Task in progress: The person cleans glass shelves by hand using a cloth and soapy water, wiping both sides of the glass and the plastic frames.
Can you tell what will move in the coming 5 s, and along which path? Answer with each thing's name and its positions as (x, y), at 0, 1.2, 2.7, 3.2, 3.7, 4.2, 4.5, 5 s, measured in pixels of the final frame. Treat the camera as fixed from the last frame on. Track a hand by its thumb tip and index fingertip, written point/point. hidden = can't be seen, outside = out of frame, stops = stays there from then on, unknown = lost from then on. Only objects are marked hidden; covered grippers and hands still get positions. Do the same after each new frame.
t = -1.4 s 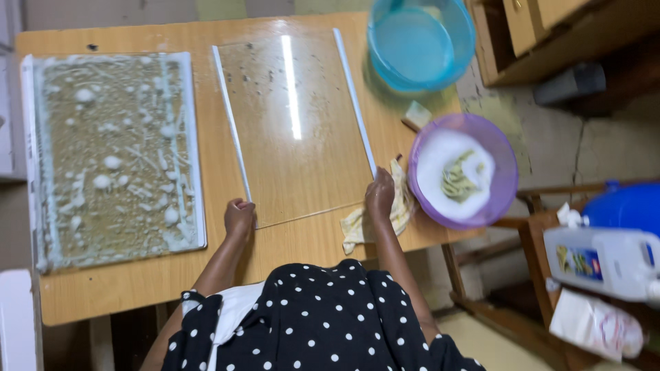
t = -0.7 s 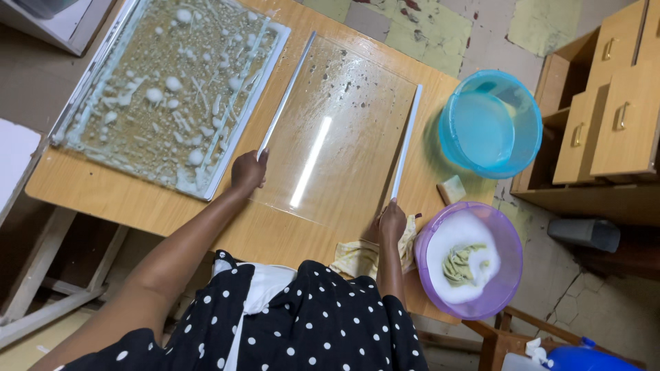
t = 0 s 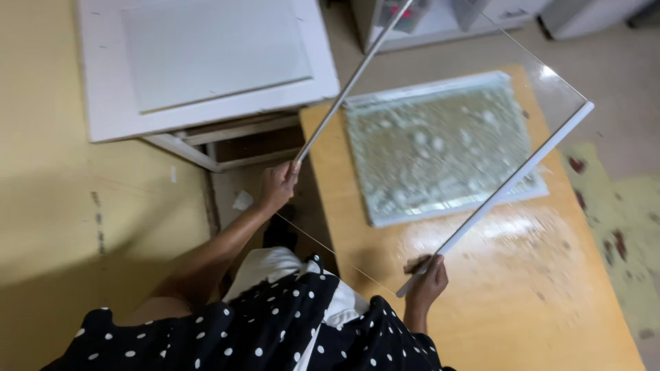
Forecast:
glass shelf with white trim: (433, 134) (216, 50) (190, 39) (182, 28) (212, 35) (216, 43) stops
left hand: (296, 163)/(293, 179) (135, 50)/(129, 62) (222, 101)/(232, 99) (226, 105)/(241, 113) (225, 99)/(242, 109) (241, 105)/(255, 122) (309, 135)/(317, 148) (368, 117)/(368, 103)
right hand: (442, 255)/(421, 260) (249, 94)/(251, 94) (185, 14)/(187, 6) (277, 59)/(277, 47) (304, 80)/(306, 77) (338, 186)/(339, 173) (448, 283)/(450, 272) (420, 268)/(418, 259)

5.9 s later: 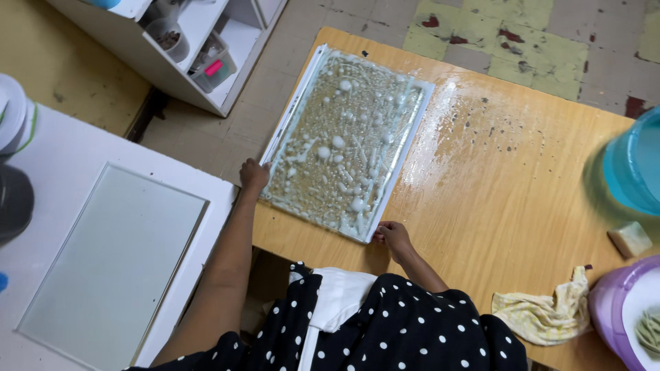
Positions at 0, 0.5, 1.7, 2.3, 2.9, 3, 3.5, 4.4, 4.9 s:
soapy glass shelf with white trim: (346, 142) (345, 144) (486, 175) (474, 175) (469, 175) (468, 179) (468, 175) (478, 177) (478, 177)
yellow striped cloth: (544, 311) (544, 311) (544, 311) (538, 304) outside (646, 156) outside (530, 160) (459, 178)
left hand: (269, 160)/(253, 162) (274, 166)/(259, 172) (418, 201)/(411, 210) (401, 202)/(392, 209) (398, 214)/(387, 220) (399, 219)/(388, 223) (402, 222)/(390, 223) (443, 199)/(441, 197) (435, 196)/(435, 179)
right hand: (376, 227)/(376, 225) (379, 221)/(380, 228) (547, 250)/(546, 247) (534, 298)/(567, 287) outside (634, 164)/outside outside (579, 141)/(557, 140) (445, 188)/(448, 169)

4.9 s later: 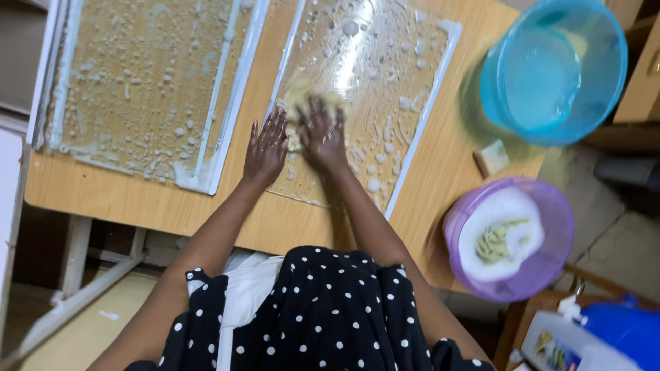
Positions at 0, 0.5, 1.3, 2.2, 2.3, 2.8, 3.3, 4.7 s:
yellow striped cloth: (312, 115) (372, 48) (441, 58) (321, 135) (367, 159) (352, 194) (284, 158) (616, 58)
left hand: (287, 141)/(286, 119) (291, 149)/(281, 118) (295, 145)/(276, 110) (283, 152)/(274, 119) (282, 150)/(276, 121) (280, 159)/(286, 130) (267, 141)/(273, 123) (576, 72)/(564, 81)
right hand: (300, 129)/(302, 103) (360, 73)/(369, 50) (460, 65)/(475, 56) (317, 146)/(334, 129) (360, 173)/(369, 156) (327, 194)/(348, 188) (283, 156)/(304, 146) outside/(618, 32)

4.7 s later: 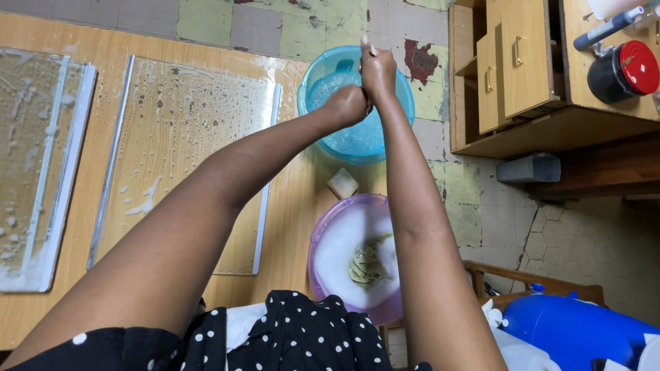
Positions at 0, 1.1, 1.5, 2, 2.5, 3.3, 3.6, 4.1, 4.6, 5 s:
yellow striped cloth: (368, 88) (114, 267) (29, 269) (79, 276) (93, 327) (213, 280) (234, 265) (149, 265) (221, 279) (242, 245)
left hand: (367, 104)/(359, 112) (98, 284)/(90, 252) (15, 258)/outside (62, 262)/(88, 246) (120, 314)/(73, 267) (131, 327)/(137, 321) (219, 323)/(227, 292) (119, 311)/(132, 280) (197, 313)/(215, 287) (236, 266)/(246, 239)
right hand: (364, 39)/(362, 70) (134, 289)/(141, 268) (43, 302)/(12, 295) (97, 262)/(108, 253) (72, 303)/(85, 314) (287, 324)/(276, 320) (247, 290)/(271, 271) (143, 290)/(167, 268) (242, 292)/(273, 282) (265, 232)/(287, 216)

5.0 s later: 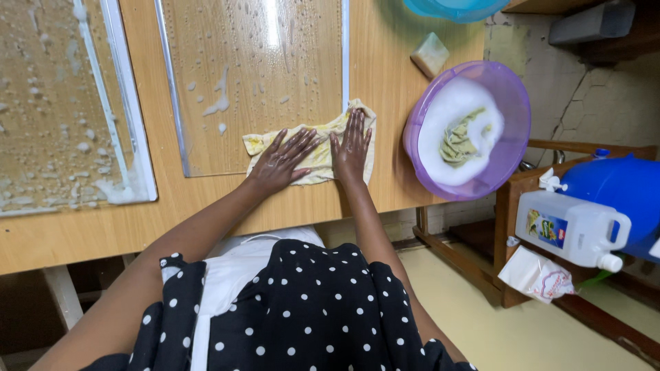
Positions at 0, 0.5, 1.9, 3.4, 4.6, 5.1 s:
yellow striped cloth: (312, 149) (323, 75) (219, 65) (149, 131) outside (193, 139)
left hand: (314, 172)/(319, 143) (202, 92)/(170, 70) (191, 101)/(169, 75) (171, 122)/(162, 103) (180, 121)/(156, 93) (201, 130)/(173, 96)
right hand: (331, 133)/(352, 112) (334, 45)/(353, 22) (250, 97)/(260, 59) (198, 148)/(190, 106) outside (238, 163)/(225, 142)

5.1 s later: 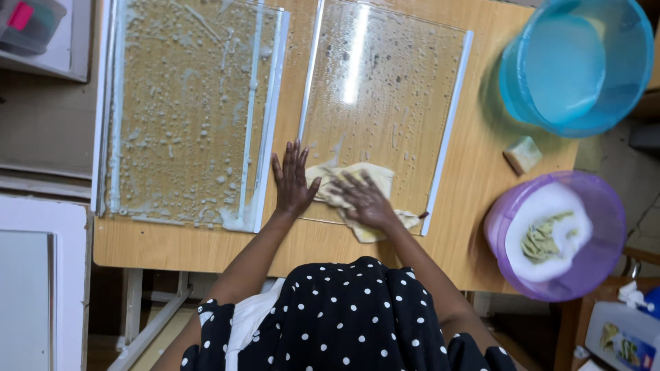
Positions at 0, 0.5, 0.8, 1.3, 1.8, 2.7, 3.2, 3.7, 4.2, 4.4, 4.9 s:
soapy glass shelf with white trim: (379, 113) (379, 113) (379, 113) (379, 113) (371, 124) (411, 136) (299, 139) (275, 126) (291, 106) (289, 105) (270, 130)
yellow striped cloth: (359, 196) (347, 163) (371, 256) (453, 281) (503, 270) (503, 270) (490, 252) (370, 193) (465, 122) (476, 33) (385, 204)
left hand: (321, 176)/(308, 146) (324, 180)/(312, 149) (320, 168)/(321, 157) (328, 179)/(330, 159) (305, 190)/(289, 168) (358, 209)/(340, 193) (250, 174)/(246, 150) (236, 158)/(223, 126) (233, 161)/(216, 132) (223, 170)/(207, 142) (204, 193)/(191, 168)
right hand: (341, 208)/(333, 188) (305, 161)/(307, 134) (301, 241)/(292, 222) (399, 246)/(404, 235) (424, 211)/(435, 201) (447, 216)/(450, 236) (446, 220)/(448, 211) (355, 173)/(334, 189) (460, 107)/(482, 92) (453, 36)/(458, 19) (368, 200)/(360, 192)

